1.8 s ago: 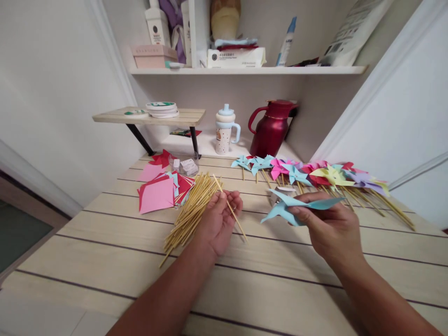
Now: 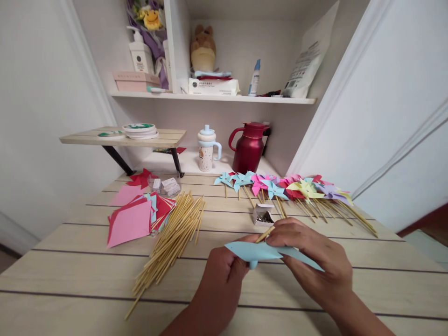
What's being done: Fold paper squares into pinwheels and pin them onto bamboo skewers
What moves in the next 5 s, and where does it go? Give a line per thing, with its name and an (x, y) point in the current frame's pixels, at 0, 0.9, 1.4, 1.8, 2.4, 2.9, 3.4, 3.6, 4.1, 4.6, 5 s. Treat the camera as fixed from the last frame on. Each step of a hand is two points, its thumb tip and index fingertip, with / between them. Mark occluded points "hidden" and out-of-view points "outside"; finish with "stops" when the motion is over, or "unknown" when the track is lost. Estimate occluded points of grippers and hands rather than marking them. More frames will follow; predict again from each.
left hand: (249, 255)/(261, 240) (240, 252)/(252, 232) (238, 251)/(254, 237) (235, 254)/(252, 236) (235, 255)/(253, 242) (235, 257)/(251, 242) (236, 259)/(254, 244) (237, 259)/(254, 244) (236, 260)/(255, 245) (242, 257)/(255, 242) (239, 259)/(258, 248)
right hand: (279, 245)/(270, 247) (279, 248)/(273, 251) (279, 246)/(273, 248) (275, 250)/(270, 253) (276, 250)/(269, 251) (274, 248)/(268, 251) (274, 249)/(269, 252) (273, 249)/(268, 252) (274, 249)/(269, 251) (273, 251)/(270, 255) (276, 252)/(273, 256)

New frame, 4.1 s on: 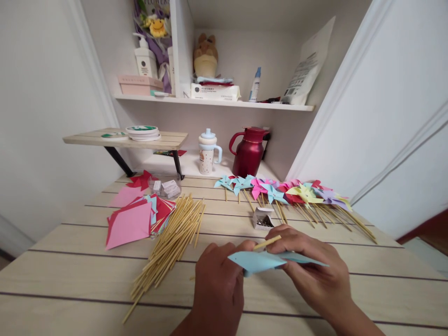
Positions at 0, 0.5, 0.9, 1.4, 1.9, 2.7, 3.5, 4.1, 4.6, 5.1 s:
light blue paper pinwheel: (272, 260) (273, 263) (272, 259) (258, 239) (251, 236) (257, 242) (276, 257) (275, 273) (274, 273) (279, 267)
bamboo skewer: (260, 246) (261, 248) (263, 245) (211, 220) (219, 238) (224, 242) (230, 242) (230, 227) (244, 236) (256, 246)
left hand: (237, 263)/(256, 248) (243, 260)/(256, 244) (240, 261)/(259, 251) (220, 217)/(225, 223) (243, 240)/(236, 241) (242, 244)/(241, 254) (219, 236)/(231, 218) (226, 228)/(232, 230) (242, 241)/(247, 236) (253, 252)/(261, 247)
right hand: (275, 252)/(270, 254) (274, 255)/(272, 258) (277, 255)/(274, 259) (252, 238)/(253, 237) (248, 237)/(248, 233) (256, 241)/(254, 239) (273, 253)/(269, 247) (279, 264)/(269, 266) (277, 262)/(266, 263) (277, 260)/(271, 256)

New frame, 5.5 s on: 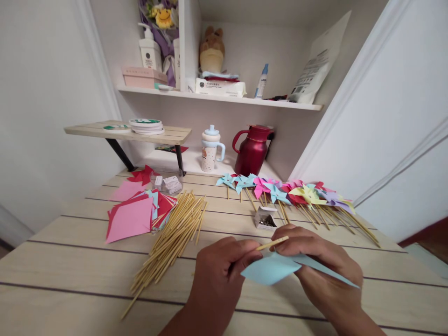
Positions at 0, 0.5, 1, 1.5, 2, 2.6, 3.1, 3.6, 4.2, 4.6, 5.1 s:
light blue paper pinwheel: (287, 266) (285, 263) (285, 260) (282, 259) (281, 259) (279, 259) (280, 260) (281, 260) (280, 260) (281, 258) (286, 260)
left hand: (258, 252)/(266, 251) (250, 252)/(264, 250) (239, 255)/(259, 248) (240, 257)/(259, 248) (243, 256)/(262, 250) (245, 254)/(260, 260) (244, 255)/(259, 250) (247, 253)/(256, 246) (249, 253)/(254, 247) (250, 253)/(253, 254) (253, 258)/(256, 253)
right hand: (282, 258)/(280, 253) (281, 254)/(280, 252) (282, 251)/(279, 250) (279, 250)/(277, 251) (277, 250)/(277, 249) (277, 252)/(276, 251) (278, 252)/(278, 252) (275, 251)/(275, 249) (274, 252)/(277, 251) (275, 252)/(277, 251) (286, 251)/(298, 247)

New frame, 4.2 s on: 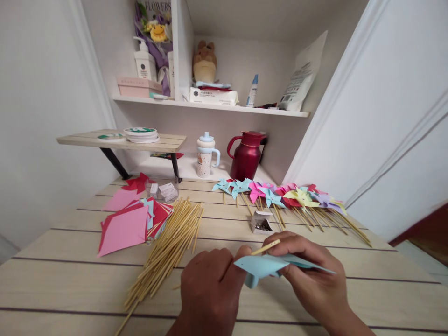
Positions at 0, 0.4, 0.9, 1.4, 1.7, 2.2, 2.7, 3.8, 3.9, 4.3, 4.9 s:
light blue paper pinwheel: (275, 265) (276, 264) (281, 265) (277, 264) (276, 264) (264, 263) (261, 259) (269, 268) (269, 268) stops
bamboo skewer: (257, 251) (259, 252) (259, 255) (257, 255) (255, 256) (248, 249) (242, 241) (255, 251) stops
left hand: (245, 260)/(250, 253) (245, 260)/(249, 261) (249, 265)/(252, 260) (248, 260)/(253, 257) (246, 259)/(252, 266) (236, 259)/(245, 255) (232, 250)/(241, 244) (245, 260)/(256, 261) (244, 260)/(255, 260) (244, 264)/(257, 264) (247, 265)/(258, 268)
right hand: (270, 258)/(272, 257) (271, 257)/(273, 257) (281, 256)/(292, 251) (276, 256)/(280, 245) (276, 256)/(280, 246) (269, 258)/(271, 235) (271, 254)/(289, 219) (271, 259)/(267, 258) stops

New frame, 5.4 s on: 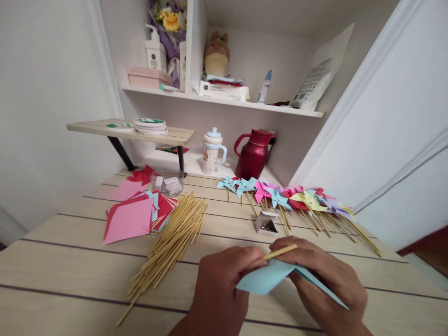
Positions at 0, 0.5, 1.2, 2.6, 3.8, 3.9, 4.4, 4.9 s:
light blue paper pinwheel: (286, 273) (293, 284) (298, 285) (283, 277) stops
bamboo skewer: (269, 256) (274, 261) (279, 270) (268, 254) (271, 257) (271, 256) (267, 253) (268, 254)
left hand: (257, 268)/(269, 283) (267, 267)/(269, 279) (264, 270)/(266, 266) (260, 259)/(267, 281) (255, 265)/(268, 254) (256, 264)/(268, 256) (255, 263)/(269, 261) (250, 264)/(265, 251)
right hand: (286, 263)/(279, 262) (291, 271)/(283, 266) (297, 279)/(298, 265) (283, 267)/(278, 262) (278, 261)/(275, 259) (277, 259)/(274, 256) (278, 262)/(272, 261) (275, 262)/(272, 262)

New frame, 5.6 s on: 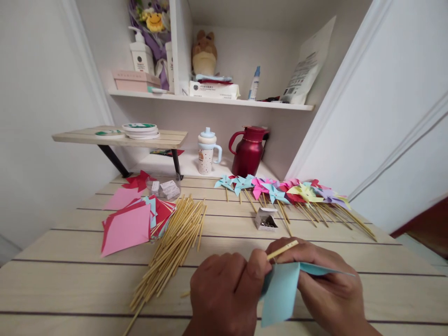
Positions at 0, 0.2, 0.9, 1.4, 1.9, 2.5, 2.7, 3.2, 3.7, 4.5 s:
light blue paper pinwheel: (290, 278) (294, 282) (293, 275) (300, 278) (308, 282) (240, 224) (227, 219) (223, 208) (236, 199) (232, 204)
bamboo skewer: (272, 256) (273, 258) (274, 256) (281, 266) (282, 268) (222, 247) (212, 239) (227, 254) (243, 240) (238, 244)
left hand: (259, 263)/(264, 254) (263, 267)/(266, 258) (263, 269)/(266, 256) (267, 270)/(271, 263) (266, 270)/(270, 265) (231, 232)/(241, 245) (228, 222)/(232, 242) (230, 212)/(229, 220) (242, 208)/(238, 213) (243, 219)/(241, 223)
right hand: (276, 263)/(274, 263) (280, 265)/(278, 268) (280, 262)/(284, 263) unknown

